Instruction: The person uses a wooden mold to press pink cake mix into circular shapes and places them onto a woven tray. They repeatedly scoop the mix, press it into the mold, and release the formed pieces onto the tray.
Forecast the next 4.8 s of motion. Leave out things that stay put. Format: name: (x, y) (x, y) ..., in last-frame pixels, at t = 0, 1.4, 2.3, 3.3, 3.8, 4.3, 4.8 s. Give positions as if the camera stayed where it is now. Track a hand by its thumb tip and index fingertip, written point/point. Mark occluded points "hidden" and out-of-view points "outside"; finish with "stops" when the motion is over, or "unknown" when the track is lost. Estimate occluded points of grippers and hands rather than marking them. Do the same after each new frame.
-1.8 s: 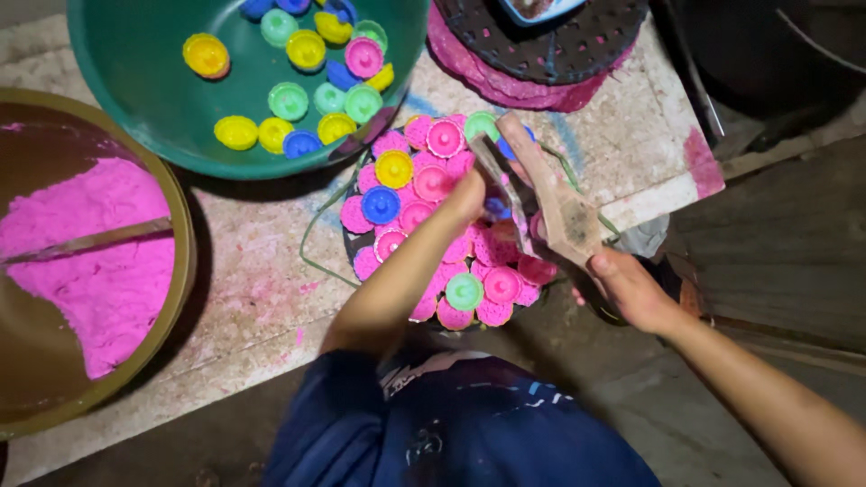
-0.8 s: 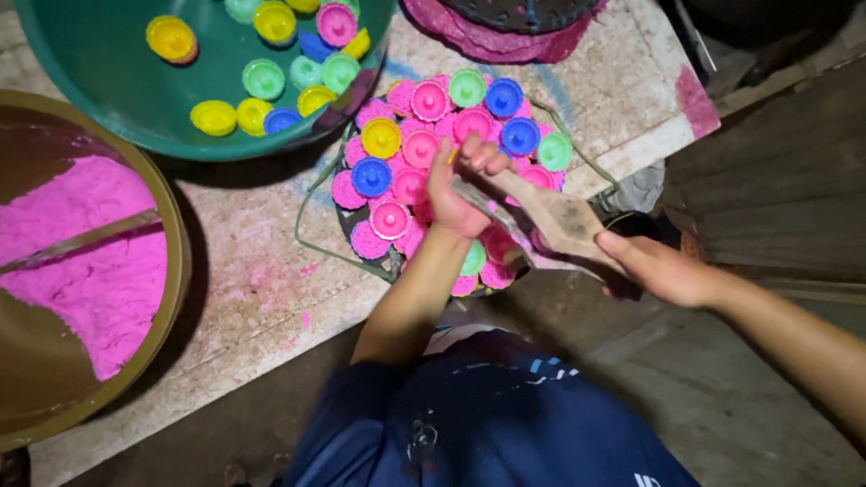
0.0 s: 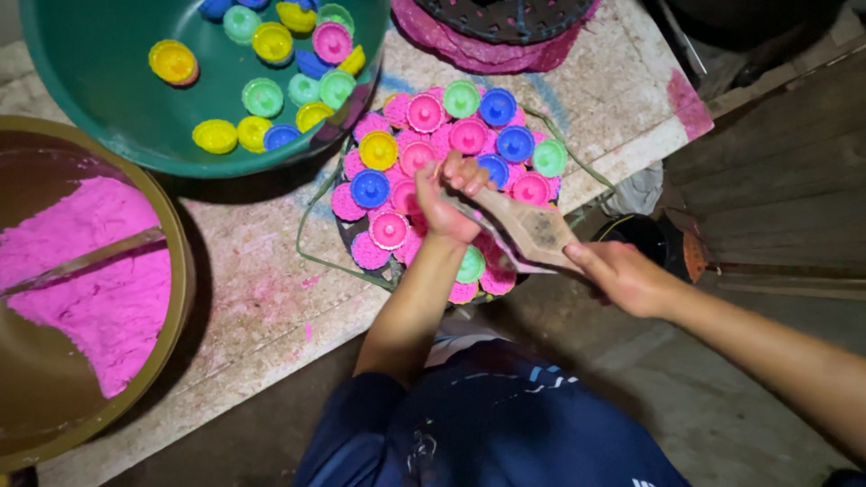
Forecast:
wooden hand press with brass nozzle: (528, 233) (556, 204) (456, 232) (457, 216) (484, 189) (515, 189) (520, 186)
left hand: (431, 159)/(445, 175) (484, 240)/(479, 198) (352, 180)/(368, 200) (361, 173)/(376, 178) (406, 212)/(405, 199) (427, 267)/(433, 241) (429, 255)/(431, 232)
right hand: (574, 247)/(572, 266) (598, 234)/(580, 239) (493, 237)/(506, 250) (495, 222)/(511, 221) (522, 201)/(529, 221) (565, 218)/(529, 219) (569, 218)/(532, 223)

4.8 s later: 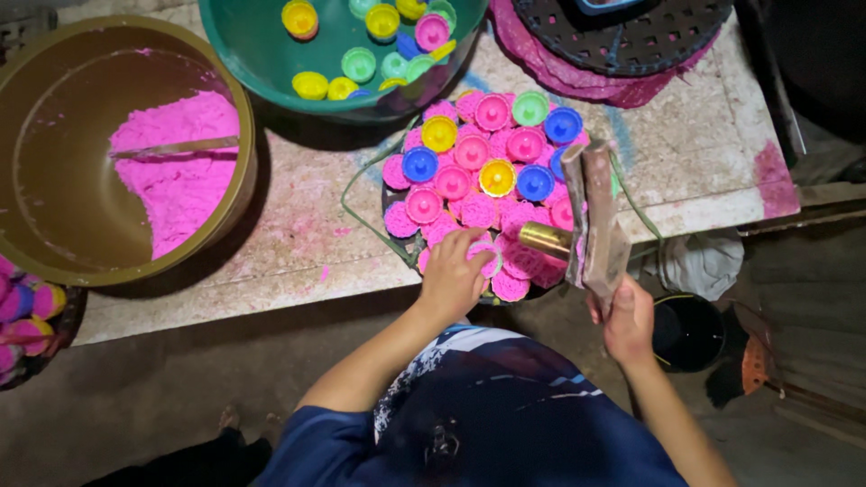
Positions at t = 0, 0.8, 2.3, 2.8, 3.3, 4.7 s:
wooden hand press with brass nozzle: (590, 241) (381, 417) outside outside outside outside
flat wooden spatula stick: (176, 149) (176, 149) (175, 150) (226, 222) (122, 166) (139, 148)
left hand: (482, 277)/(491, 256) (402, 369)/(430, 351) outside outside (29, 223)/outside outside
right hand: (631, 285)/(592, 281) (443, 408)/(419, 359) (132, 160)/(112, 156) (175, 234)/(166, 228) (1, 184)/outside outside

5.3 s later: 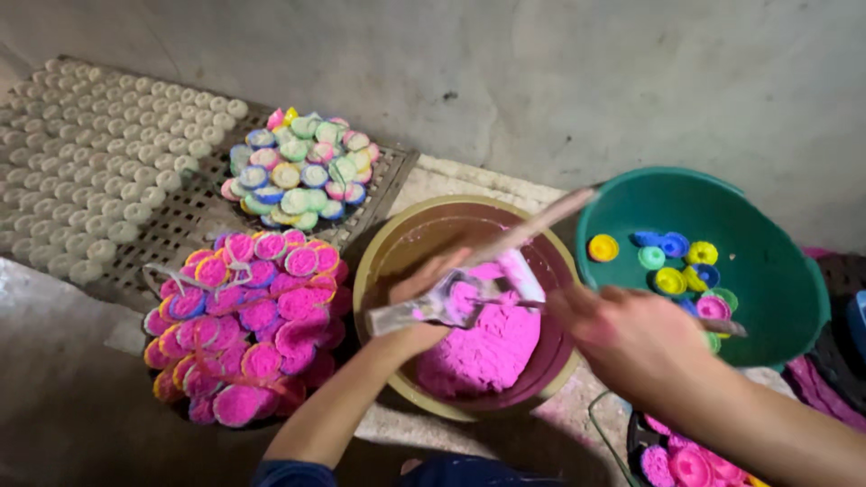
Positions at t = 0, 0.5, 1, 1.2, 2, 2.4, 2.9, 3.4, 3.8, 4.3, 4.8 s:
wooden hand press with brass nozzle: (463, 284) (444, 258) (459, 228) (439, 252) (420, 220) (537, 299) (775, 352) outside outside outside outside
flat wooden spatula stick: (555, 307) (537, 286) (485, 305) (557, 226) (518, 263) (507, 283) (495, 306) stops
left hand: (462, 291)/(469, 262) (461, 271)/(442, 229) (418, 218)/(415, 208) (437, 294)/(439, 265) (434, 264)/(434, 256) (499, 361)/(527, 353) (566, 412)/(594, 385) outside outside (825, 416)/(845, 439) (832, 409)/(860, 438)
right hand: (587, 329)/(565, 301) (575, 324)/(553, 281) (504, 319)/(492, 293) (583, 260)/(573, 226) (530, 293)/(527, 270) (633, 265)/(575, 209) (632, 442)/(639, 408) outside outside outside outside

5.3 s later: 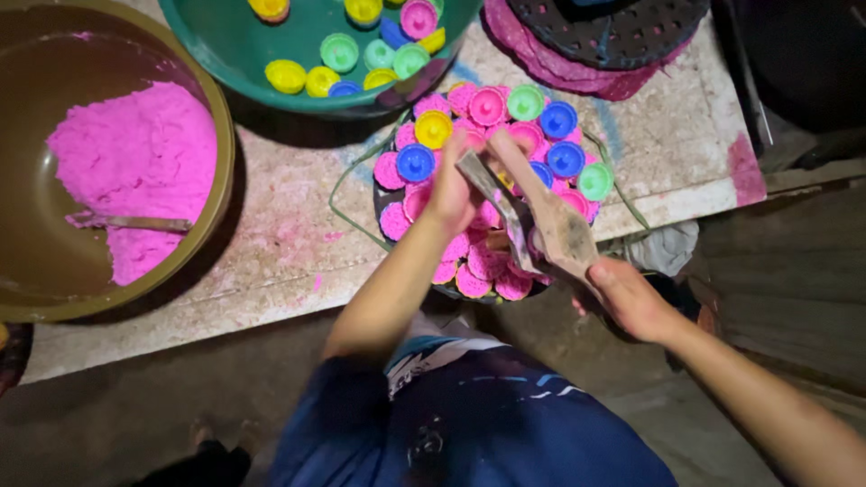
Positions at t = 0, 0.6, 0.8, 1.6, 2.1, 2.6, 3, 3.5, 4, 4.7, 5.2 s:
wooden hand press with brass nozzle: (548, 230) (660, 240) (728, 270) (725, 119) (737, 111) (737, 111) (737, 111) (737, 111) (737, 111) (672, 99) (506, 218)
round woven tray of colorful molds with string handles: (492, 189) (492, 189) (492, 189) (492, 189) (464, 187) (465, 182) (471, 166) (514, 158) (503, 165) (495, 165) (495, 165)
left hand: (468, 144)/(510, 155) (440, 269)/(427, 235) (415, 276)/(386, 245) (342, 223)/(308, 208) (322, 194)/(312, 193) (355, 159)/(347, 136) (376, 115)/(365, 96) (485, 22)/(477, 7) (493, 33)/(496, 8) (429, 156)/(434, 125) (376, 119)/(433, 117)
right hand: (598, 269)/(570, 288) (672, 292)/(613, 268) (718, 327)/(640, 288) (633, 157)/(681, 161) (607, 192)/(618, 180) (616, 188)/(621, 187) (705, 140)/(709, 125) (653, 224)/(635, 211) (604, 340)/(587, 312) (656, 148)/(706, 123) (569, 226)/(543, 258)

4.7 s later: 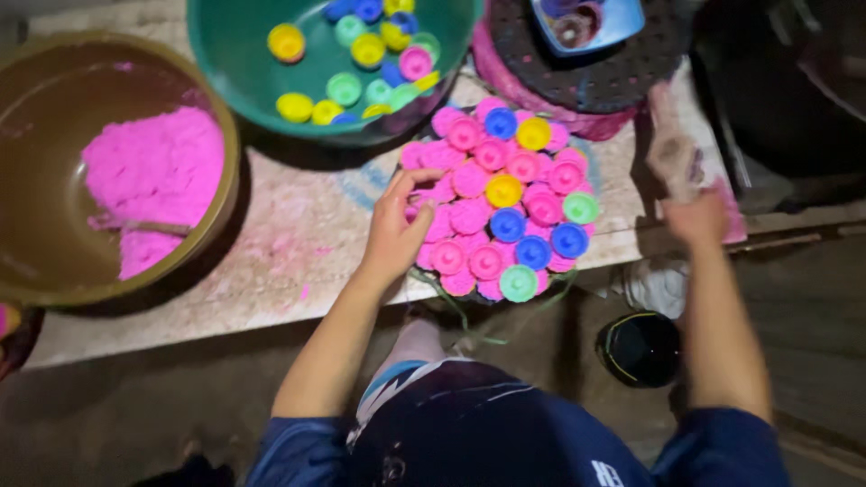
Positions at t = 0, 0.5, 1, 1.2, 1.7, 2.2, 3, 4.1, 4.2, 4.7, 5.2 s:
wooden hand press with brass nozzle: (674, 157) (497, 268) (461, 255) (459, 254) (451, 261) (452, 253) (475, 240) outside outside (437, 420) (56, 322)
left hand: (433, 206)/(439, 179) (385, 173)/(436, 174) (368, 184)/(395, 199) (368, 185)/(394, 200) (365, 190)/(389, 204) (365, 182)/(388, 197) (439, 240)/(455, 242) outside outside/(536, 468) (417, 397)/(435, 387) (106, 324)/(63, 313)
right hand: (661, 201)/(711, 179) (567, 275)/(544, 305) (520, 266)/(536, 304) (514, 263)/(533, 291) (512, 265)/(530, 297) (509, 259)/(528, 287) (532, 256)/(539, 281) outside outside (526, 385)/(492, 392) (105, 323)/(83, 314)

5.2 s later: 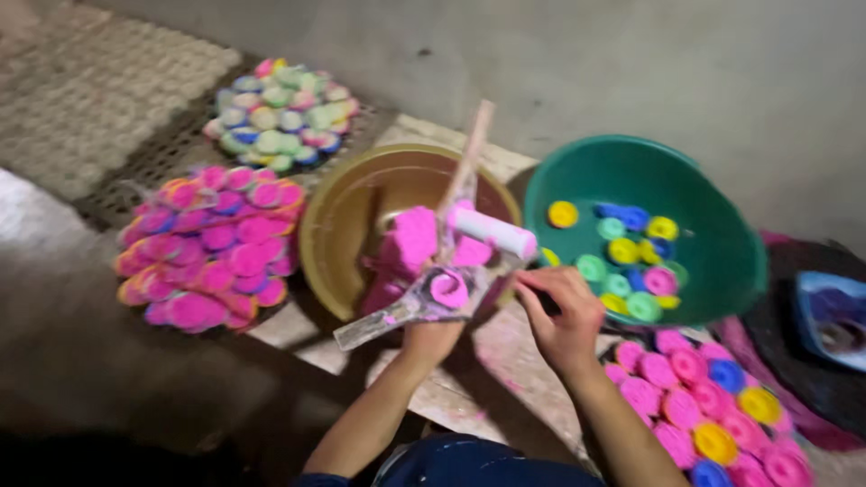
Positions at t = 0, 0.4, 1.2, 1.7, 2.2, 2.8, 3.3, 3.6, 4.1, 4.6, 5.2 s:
wooden hand press with brass nozzle: (449, 271) (360, 263) (366, 277) (395, 254) (459, 268) (436, 223) (446, 243) (430, 249) (500, 243) (637, 334) (854, 453)
flat wooden spatula stick: (424, 277) (424, 277) (467, 287) (501, 294) (487, 283) (502, 281) (501, 282) (506, 278) (401, 256) stops
left hand: (463, 291)/(448, 268) (389, 264)/(354, 246) (391, 267)/(354, 252) (412, 259)/(382, 230) (472, 271)/(474, 249) (448, 236)/(427, 193) (440, 242)/(424, 204) (443, 246)/(437, 223) (480, 294)/(497, 282) (612, 372)/(643, 345) outside/(830, 468)
right hand: (520, 288)/(526, 275) (439, 257)/(433, 248) (450, 318)/(448, 307) (533, 295)/(514, 292) (512, 291)/(494, 272) (516, 298)/(509, 267) (523, 280)/(520, 279) (492, 288)/(475, 264) (576, 214)/(531, 196) (751, 398)/(789, 331) outside

